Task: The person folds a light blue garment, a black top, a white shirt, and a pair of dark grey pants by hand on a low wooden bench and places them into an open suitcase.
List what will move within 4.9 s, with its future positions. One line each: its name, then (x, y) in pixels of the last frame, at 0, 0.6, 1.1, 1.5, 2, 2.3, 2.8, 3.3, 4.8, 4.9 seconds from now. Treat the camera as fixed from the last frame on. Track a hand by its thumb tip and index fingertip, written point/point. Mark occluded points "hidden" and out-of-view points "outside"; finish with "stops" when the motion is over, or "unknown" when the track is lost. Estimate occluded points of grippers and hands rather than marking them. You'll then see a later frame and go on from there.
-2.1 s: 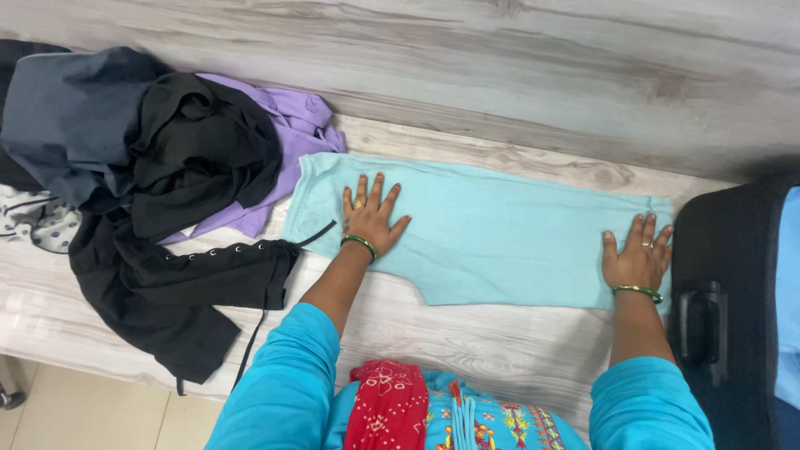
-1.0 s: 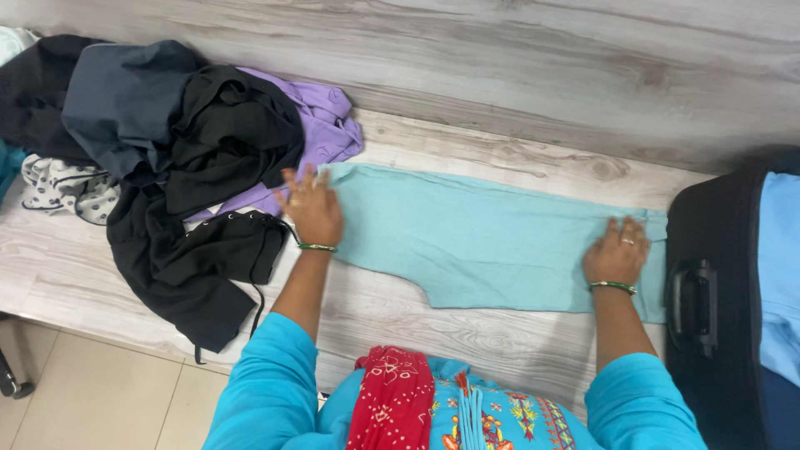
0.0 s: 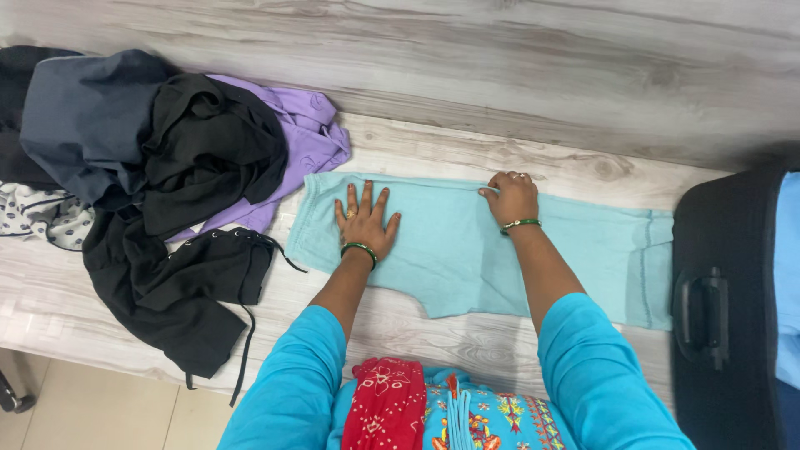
light blue pants: (481, 250) (465, 252) (465, 252) (465, 252) (463, 261) (465, 250) (461, 239) (461, 243) (468, 242) (470, 241)
left hand: (398, 215)/(385, 190) (372, 209)/(360, 182) (384, 230)/(380, 203) (432, 296)/(434, 259) (408, 325)/(424, 304) (409, 282)/(414, 267) (407, 256)/(401, 253) (411, 252)/(400, 251) (320, 247)/(286, 223) (320, 257)/(285, 223)
right hand: (481, 192)/(493, 185) (548, 255)/(589, 235) (542, 259)/(568, 236) (501, 288)/(529, 255) (489, 329)/(492, 305) (550, 307)/(541, 291) (626, 290)/(627, 274) (589, 261)/(611, 240) (411, 274)/(417, 237) (411, 274)/(416, 237)

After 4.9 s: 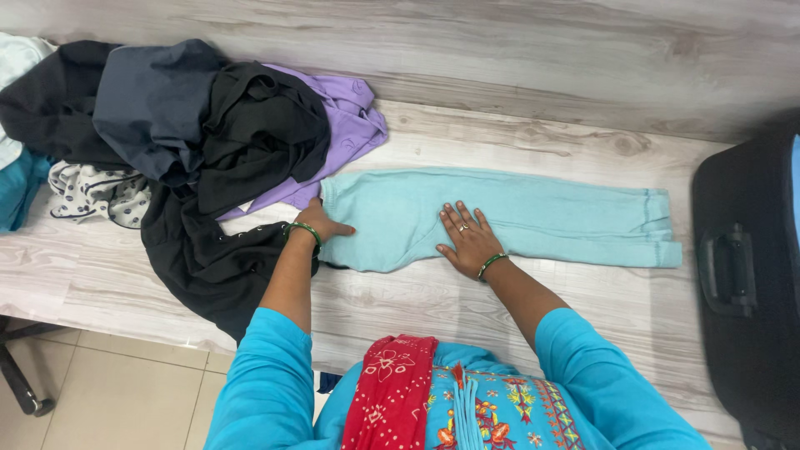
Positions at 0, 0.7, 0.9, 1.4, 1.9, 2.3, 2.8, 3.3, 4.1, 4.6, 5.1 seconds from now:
light blue pants: (494, 215) (498, 211) (502, 212) (504, 218) (553, 194) (549, 218) (566, 212) (569, 208) (580, 210) (560, 230) (580, 171)
left hand: (352, 232)/(316, 203) (353, 200)/(351, 175) (389, 195)/(370, 158) (515, 307)/(525, 282) (505, 286)/(488, 247) (514, 285)/(488, 251) (508, 279)/(498, 246) (512, 282)/(507, 268) (538, 231)/(529, 192) (501, 179)/(516, 154) (484, 153)/(491, 154)
right hand: (439, 246)/(442, 212) (438, 242)/(443, 209) (446, 226)/(449, 206) (502, 209)/(500, 208) (588, 195)/(587, 174) (600, 220)/(619, 209) (640, 216)/(662, 194) (648, 209)/(669, 189) (609, 186)/(633, 163) (617, 234)/(622, 205) (658, 188)/(663, 181)

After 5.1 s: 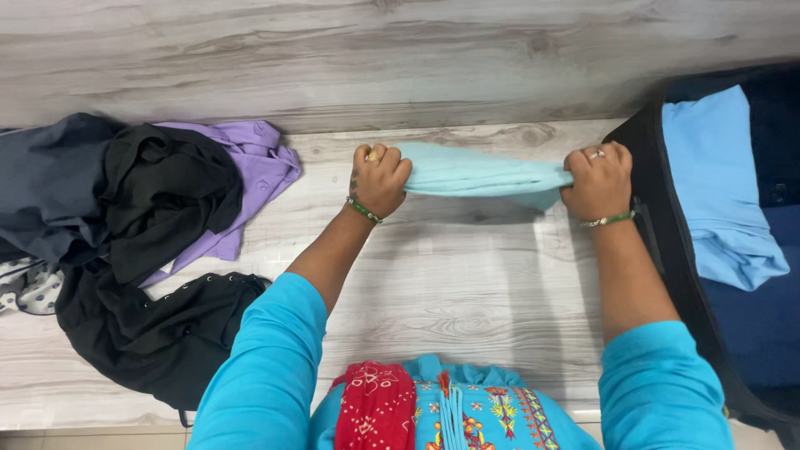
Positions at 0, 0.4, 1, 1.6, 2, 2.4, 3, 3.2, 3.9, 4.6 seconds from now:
light blue pants: (485, 174) (469, 216) (473, 218) (444, 213) (480, 224) (481, 214) (483, 219) (482, 231) (504, 273) outside
left hand: (396, 172)/(401, 171) (369, 254)/(368, 235) (405, 228)/(391, 222) (415, 208)/(385, 154) (490, 266)/(503, 236) (494, 291)/(496, 244) (478, 294)/(487, 253) (458, 238)/(444, 212) (485, 262)/(476, 240) outside
right hand: (569, 174)/(571, 167) (529, 258)/(523, 243) (474, 212)/(497, 182) (470, 189)/(454, 183) (511, 200)/(503, 198) (511, 185)/(536, 171) (495, 208)/(524, 219) (494, 227)/(512, 236) (521, 260)/(520, 251) outside

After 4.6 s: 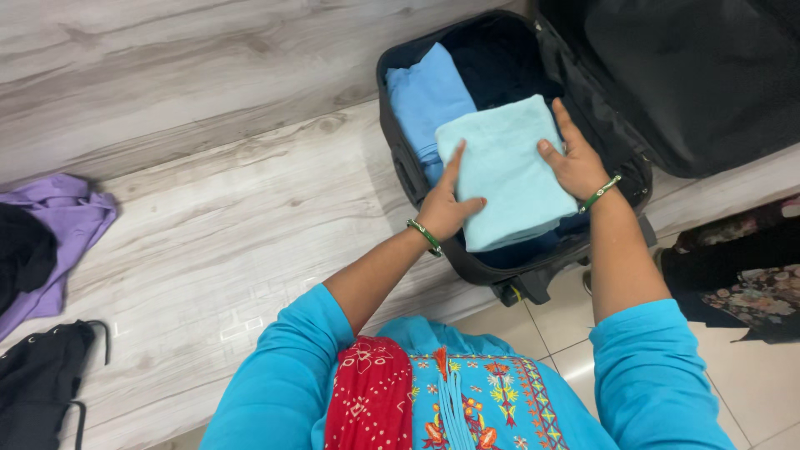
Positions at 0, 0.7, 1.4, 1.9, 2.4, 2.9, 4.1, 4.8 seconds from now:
light blue pants: (506, 171) (499, 215) (497, 226) (493, 219) stops
black sleeveless top: (22, 254) (22, 254) (22, 254) (22, 254) (22, 254) (22, 254) (28, 280) (194, 316)
left hand: (485, 207)/(462, 144) (470, 251)/(464, 229) (497, 289)/(488, 209) (493, 288)/(488, 211) (496, 257)/(491, 201) (400, 238)/(384, 199) (98, 275)/(80, 273) (286, 321)/(292, 285)
right hand: (539, 147)/(556, 102) (508, 216)/(517, 167) (514, 271)/(483, 195) (512, 269)/(483, 195) (501, 258)/(480, 192) (391, 239)/(394, 202) (317, 305)/(330, 261) (324, 307)/(315, 283)

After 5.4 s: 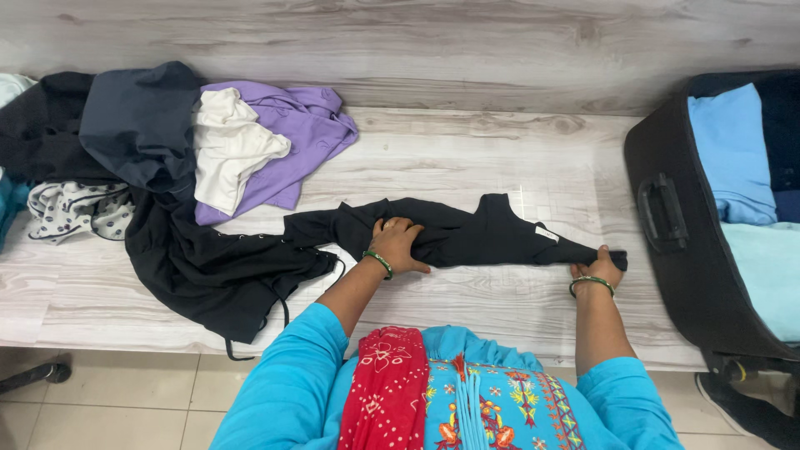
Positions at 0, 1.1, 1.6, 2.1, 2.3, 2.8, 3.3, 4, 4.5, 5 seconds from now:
black sleeveless top: (448, 234) (445, 232) (467, 184) (477, 128) (492, 88) (486, 196) (467, 226) (464, 238) (472, 219) (468, 213)
left hand: (426, 270)/(420, 227) (427, 228)/(433, 207) (411, 176)/(411, 166) (339, 108)/(341, 96) (313, 33)/(316, 0) (360, 254)/(377, 240) (415, 244)/(405, 228) (386, 168)/(377, 148) (375, 155)/(373, 151) (398, 161)/(384, 137)
right hand: (604, 247)/(601, 253) (453, 248)/(449, 236) (534, 130)/(533, 122) (635, 52)/(625, 55) outside (631, 263)/(619, 252) (522, 254)/(535, 238) (528, 199)/(557, 155) (594, 141)/(621, 134) (546, 163)/(575, 153)

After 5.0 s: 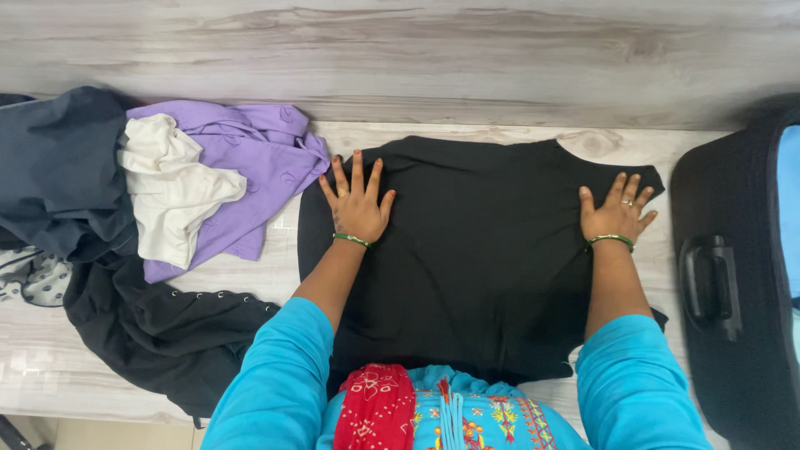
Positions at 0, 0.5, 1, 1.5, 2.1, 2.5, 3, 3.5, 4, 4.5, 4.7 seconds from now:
black sleeveless top: (475, 260) (477, 258) (479, 264) (480, 259) (480, 255) (480, 255) (480, 255) (480, 255) (473, 267) (482, 276) (483, 290)
left hand: (391, 193)/(374, 162) (380, 173)/(362, 153) (380, 184)/(391, 171) (353, 134)/(355, 110) (400, 182)/(381, 148) (411, 265)/(386, 230) (428, 308)/(408, 264) (416, 376)/(403, 319) (377, 396)/(374, 375) (350, 383)/(355, 376) (339, 405)/(350, 390)
right hand: (582, 189)/(624, 174) (598, 189)/(640, 175) (598, 195)/(639, 179) (598, 195)/(639, 180) (542, 182)/(569, 155) (542, 264)/(578, 240) (562, 291)/(595, 266) (593, 320)/(628, 301) (626, 335)/(628, 326) (575, 385)/(571, 375) (585, 393)/(580, 374)

